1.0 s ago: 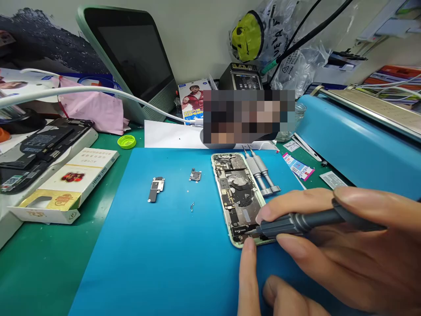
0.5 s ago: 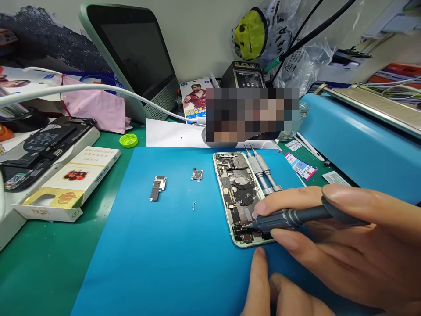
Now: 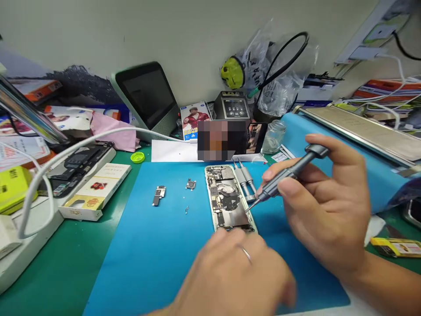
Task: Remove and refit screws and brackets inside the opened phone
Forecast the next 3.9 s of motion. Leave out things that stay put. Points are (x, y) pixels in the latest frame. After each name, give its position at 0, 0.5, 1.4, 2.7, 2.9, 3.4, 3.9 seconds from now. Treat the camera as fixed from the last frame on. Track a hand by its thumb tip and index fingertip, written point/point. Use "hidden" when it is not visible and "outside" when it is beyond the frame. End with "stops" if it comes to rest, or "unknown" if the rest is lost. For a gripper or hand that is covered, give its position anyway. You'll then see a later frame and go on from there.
dark grey precision screwdriver: (289, 175) (309, 194) (297, 194) (337, 204) (336, 202) (322, 195) (312, 192)
left hand: (285, 271)/(272, 285) (226, 226)/(228, 226) (227, 212)/(228, 222) (237, 198)/(235, 214) (236, 199)/(241, 205) (242, 211)/(243, 212) (239, 211)/(241, 214)
right hand: (276, 178)/(307, 139) (277, 206)/(335, 160) (276, 203)/(331, 158) unknown

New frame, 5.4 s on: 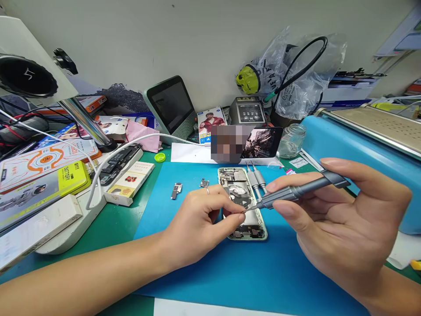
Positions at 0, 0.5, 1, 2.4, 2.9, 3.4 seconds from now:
dark grey precision screwdriver: (299, 191) (299, 191) (302, 191) (298, 188) (291, 189) (284, 190)
right hand: (268, 201)/(325, 162) (266, 200)/(321, 159) (269, 199)/(324, 157) (267, 197)/(326, 158) (261, 198)/(310, 161) (264, 199)/(305, 158)

